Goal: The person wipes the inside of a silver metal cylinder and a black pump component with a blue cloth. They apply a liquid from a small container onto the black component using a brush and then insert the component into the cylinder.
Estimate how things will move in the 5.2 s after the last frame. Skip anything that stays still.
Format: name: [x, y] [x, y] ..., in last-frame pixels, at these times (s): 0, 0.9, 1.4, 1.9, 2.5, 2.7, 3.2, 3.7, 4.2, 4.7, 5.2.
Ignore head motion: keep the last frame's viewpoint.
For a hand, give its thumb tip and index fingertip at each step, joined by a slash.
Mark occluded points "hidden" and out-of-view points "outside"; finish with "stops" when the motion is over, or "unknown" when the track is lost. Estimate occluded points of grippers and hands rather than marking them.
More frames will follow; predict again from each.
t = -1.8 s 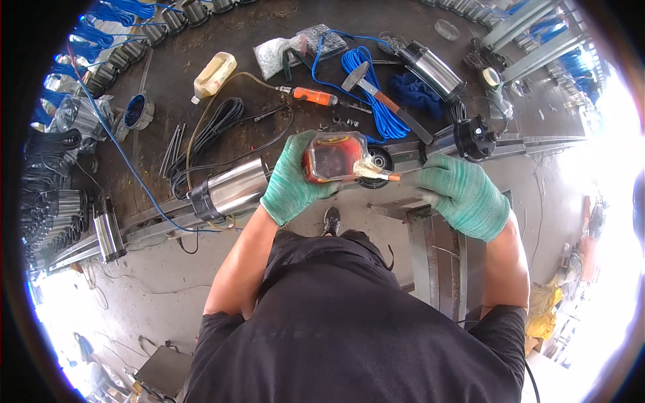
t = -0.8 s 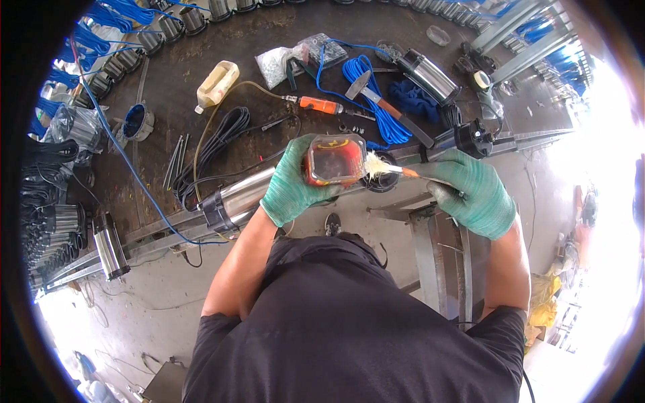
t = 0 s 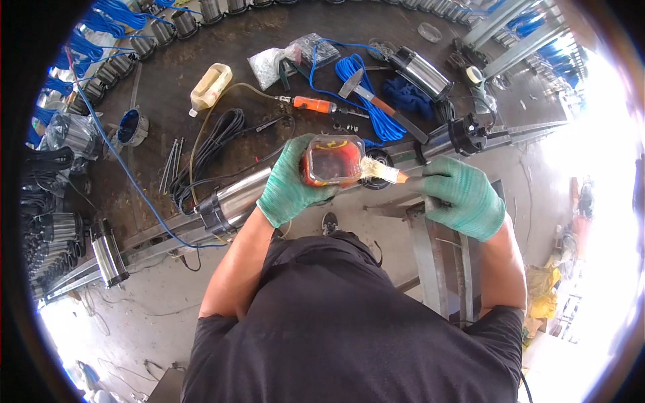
small red and yellow container: [334, 161] [339, 162] [339, 162] [339, 159] [306, 140] [237, 107] [185, 97] [181, 94] [175, 96] stops
wooden-handled brush: [400, 177] [400, 183] [401, 175] [393, 168] [383, 152] [379, 132] [417, 178] [441, 190] [407, 170] [410, 166] [442, 164]
round black pump component: [377, 166] [377, 166] [377, 166] [377, 166] [377, 166] [377, 166] [377, 166] [377, 166] [366, 171] [388, 170] [395, 173]
left hand: [338, 192]/[320, 141] [343, 195]/[326, 142] [341, 193]/[323, 141] [340, 191]/[318, 138] [297, 172]/[268, 121] [231, 124]/[206, 93] [187, 96]/[179, 92] [207, 100]/[208, 102] [335, 161]/[338, 164] [367, 155]/[372, 162] [382, 177]/[378, 174]
right hand: [430, 197]/[413, 182] [430, 213]/[413, 198] [427, 182]/[417, 171] [428, 167]/[411, 161] [409, 135]/[399, 149] [408, 119]/[394, 129] [439, 184]/[431, 179] [456, 194]/[454, 192] [420, 178]/[417, 175] [421, 173]/[417, 175] [461, 162]/[452, 163]

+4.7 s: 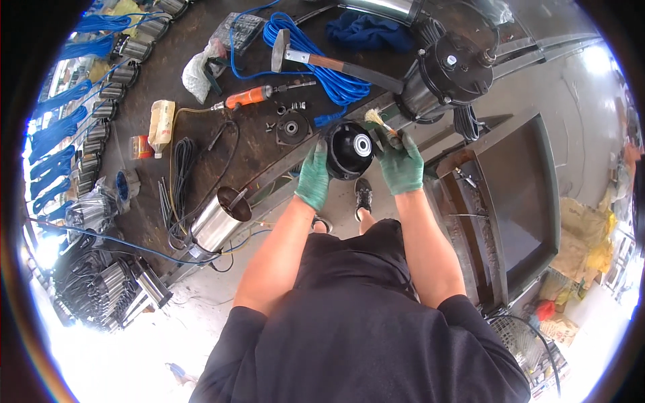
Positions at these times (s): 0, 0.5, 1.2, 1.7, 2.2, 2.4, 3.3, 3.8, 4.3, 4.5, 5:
wooden-handled brush: [389, 129] [396, 146] [364, 162] [321, 213] [303, 230] [292, 257] [275, 233] [270, 226] [277, 233] [303, 229] [301, 231]
round black pump component: [350, 150] [327, 177] [303, 229] [298, 228] [292, 222] [289, 217] [269, 210] [256, 206] [245, 209] [238, 212] [237, 216]
left hand: [320, 138]/[338, 138] [320, 180]/[319, 173] [299, 226]/[294, 214] [293, 214]/[302, 210] [282, 198]/[297, 201] [276, 192]/[290, 198] [241, 171]/[268, 172] [234, 174]/[259, 174] [219, 180]/[243, 167] [207, 182]/[231, 167] [201, 187]/[222, 167]
right hand: [409, 135]/[402, 139] [428, 137]/[418, 138] [381, 130]/[377, 142] [329, 202]/[337, 197] [311, 240]/[303, 233] [305, 272]/[304, 271] [302, 264]/[287, 257] [299, 255]/[283, 247] [304, 257]/[288, 249] [326, 253]/[312, 242] [332, 250]/[314, 237]

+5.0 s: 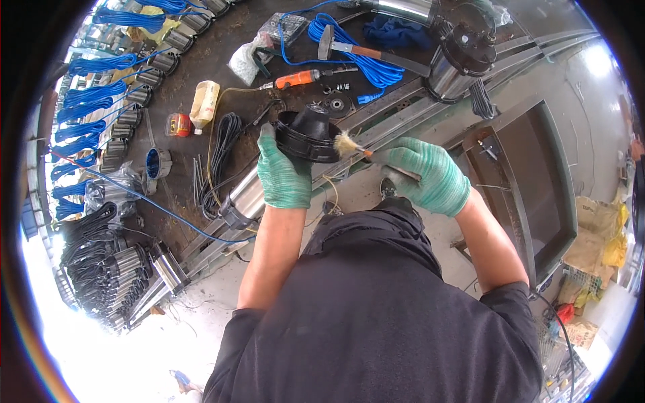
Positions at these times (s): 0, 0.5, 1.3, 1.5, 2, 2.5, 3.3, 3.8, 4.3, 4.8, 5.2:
wooden-handled brush: [366, 153] [379, 150] [404, 145] [390, 140] [354, 101] [361, 113] [391, 142] [366, 152] [355, 135] [336, 87] [355, 84]
round black pump component: [308, 136] [311, 129] [312, 159] [313, 160] [333, 175] [328, 175] [307, 151] [327, 132] [334, 142] [346, 151] [346, 152]
left hand: [266, 124]/[285, 114] [271, 133]/[287, 116] [295, 154]/[299, 138] [299, 162]/[297, 138] [266, 155]/[311, 136] [261, 162]/[307, 138] [256, 147]/[282, 123] [279, 128]/[308, 110] [308, 130]/[332, 118] [326, 143]/[338, 140] [323, 146]/[340, 141]
right hand: [392, 174]/[379, 155] [405, 135]/[394, 137] [428, 115]/[417, 124] [407, 114]/[398, 123] [356, 74]/[351, 85] [370, 92]/[366, 103] [414, 130]/[406, 128] [385, 159]/[378, 144] [370, 130]/[365, 126] [332, 72]/[340, 72] [356, 67]/[360, 70]

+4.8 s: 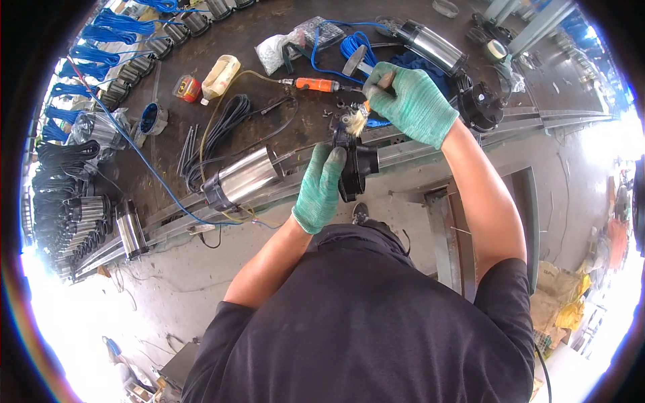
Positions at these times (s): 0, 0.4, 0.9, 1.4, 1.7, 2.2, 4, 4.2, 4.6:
wooden-handled brush: [368, 104] [387, 107] [418, 138] [413, 156] [449, 154] [475, 174] [207, 78] hidden hidden
round black pump component: [354, 163] [359, 162] [365, 147] [360, 142] [369, 142] [402, 144] stops
left hand: [339, 150]/[349, 151] [338, 151]/[351, 153] [311, 126]/[339, 119] [307, 128]/[333, 118] [320, 130]/[342, 123] [375, 134]/[387, 132] [237, 218]/[226, 190] [260, 197]/[240, 159] [257, 203]/[243, 159]
right hand: [370, 90]/[376, 92] [393, 94]/[395, 97] [429, 129]/[425, 134] [427, 152]/[422, 151] [464, 154]/[459, 153] [490, 177]/[484, 173] [197, 70]/[199, 73] [279, 120]/[280, 122] [336, 147]/[334, 142]

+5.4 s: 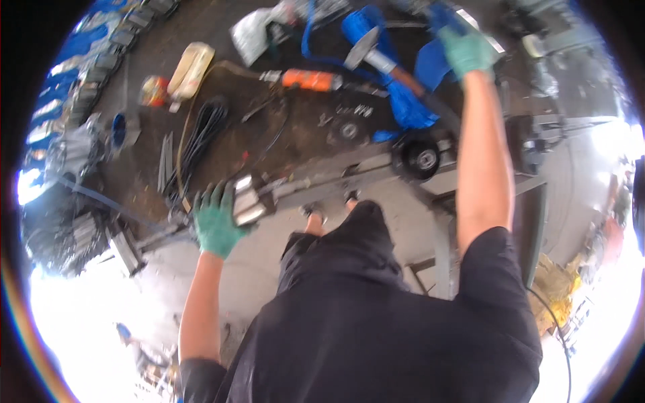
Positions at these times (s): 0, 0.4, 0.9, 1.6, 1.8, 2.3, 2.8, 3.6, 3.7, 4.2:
blue cloth: [436, 52] [320, 210] [293, 219] [341, 200] [318, 243] [303, 184] [292, 205] [276, 173] [270, 173] [331, 186]
right hand: [441, 30]/[463, 27] [299, 184]/[294, 177] [267, 201]/[260, 199] [284, 200]/[281, 195] [288, 223]/[282, 218] [281, 173]/[284, 165] [267, 181]/[265, 158] [275, 170]/[260, 161] [272, 170]/[259, 160] [303, 169]/[305, 155]

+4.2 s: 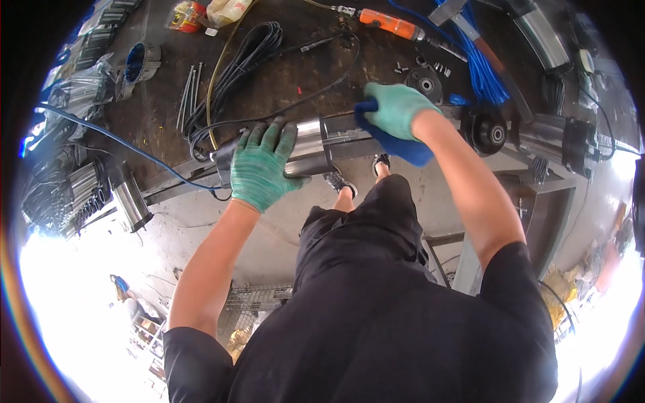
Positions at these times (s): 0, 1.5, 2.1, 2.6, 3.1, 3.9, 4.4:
blue cloth: [395, 141] [390, 164] [325, 153] [318, 166] [322, 178] [332, 195] [323, 221]
left hand: [299, 181]/[289, 126] [301, 176]/[287, 118] [298, 170]/[289, 120] [291, 161]/[288, 121] [299, 167]/[291, 121] [303, 175]/[291, 121] [299, 173]/[289, 120]
right hand: [369, 117]/[369, 103] [341, 161]/[332, 148] [320, 112]/[318, 112] [319, 155]/[323, 116] [325, 157]/[329, 141] [332, 176]/[334, 154] [328, 184]/[316, 162]

